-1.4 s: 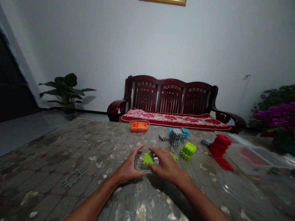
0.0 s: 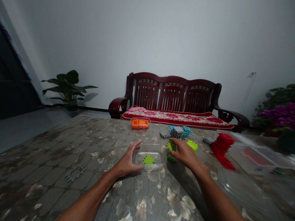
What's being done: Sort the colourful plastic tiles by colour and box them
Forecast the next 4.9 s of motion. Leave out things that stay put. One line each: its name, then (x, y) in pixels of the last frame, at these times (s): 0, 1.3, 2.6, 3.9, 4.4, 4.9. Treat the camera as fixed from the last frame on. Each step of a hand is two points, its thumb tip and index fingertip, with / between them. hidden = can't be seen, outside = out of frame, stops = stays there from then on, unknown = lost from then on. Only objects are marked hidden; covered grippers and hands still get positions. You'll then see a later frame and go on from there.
clear plastic container: (150, 157) (146, 157) (150, 158) (153, 159) (159, 160) (161, 159)
green solid toothed tile: (171, 147) (143, 158) stops
green solid toothed tile: hidden (171, 155) (156, 159) hidden hidden hidden
green solid toothed tile: hidden hidden (169, 153) (168, 160) stops
lime open-frame tile: (192, 144) (192, 144) (192, 144) (192, 144) (192, 145) (176, 148)
left hand: (141, 167)/(142, 142) (138, 165)/(138, 140) (142, 169)/(143, 143) (145, 169)/(145, 144) (151, 170)/(151, 144) (157, 171)/(154, 144)
right hand: (170, 152)/(168, 141) (175, 161)/(170, 148) (173, 160)/(170, 151) (193, 142)/(190, 133) (192, 149)/(189, 138) (176, 155)/(171, 141)

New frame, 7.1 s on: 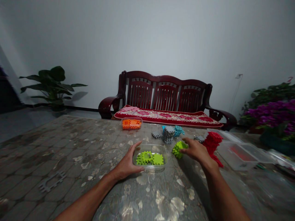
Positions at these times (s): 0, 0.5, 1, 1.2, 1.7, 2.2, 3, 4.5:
lime open-frame tile: (182, 145) (174, 146) (144, 158) (144, 158) (144, 158) (144, 158) (144, 158) hidden
lime solid square tile: hidden hidden hidden hidden (181, 146) (170, 146) (155, 159) hidden
right hand: (183, 150)/(182, 140) (174, 151)/(172, 139) (160, 150)/(158, 144) (174, 144)/(172, 137) (182, 150)/(182, 140) (171, 153)/(168, 140) (169, 148)/(166, 141) (167, 157)/(161, 142)

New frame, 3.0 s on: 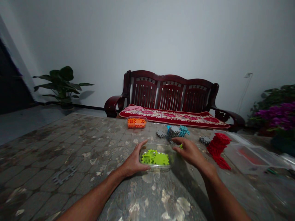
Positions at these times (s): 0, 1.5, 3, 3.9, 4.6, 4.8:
lime solid square tile: hidden (187, 146) (161, 152) (151, 156) stops
lime window-grid tile: hidden hidden (186, 147) (184, 148) (184, 146) (173, 146)
right hand: (175, 148)/(172, 141) (173, 157)/(166, 142) (167, 159)/(160, 144) (187, 151)/(187, 141) (187, 150)/(185, 140) (175, 151)/(172, 138)

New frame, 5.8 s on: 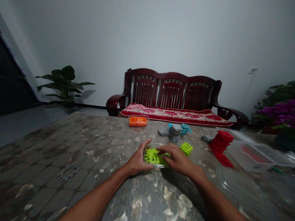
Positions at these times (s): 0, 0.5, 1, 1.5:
lime window-grid tile: (186, 147) (186, 147) (185, 147) (164, 148)
right hand: (165, 157)/(157, 151) (189, 146)/(188, 137) (190, 151)/(187, 141) (171, 154)/(165, 139)

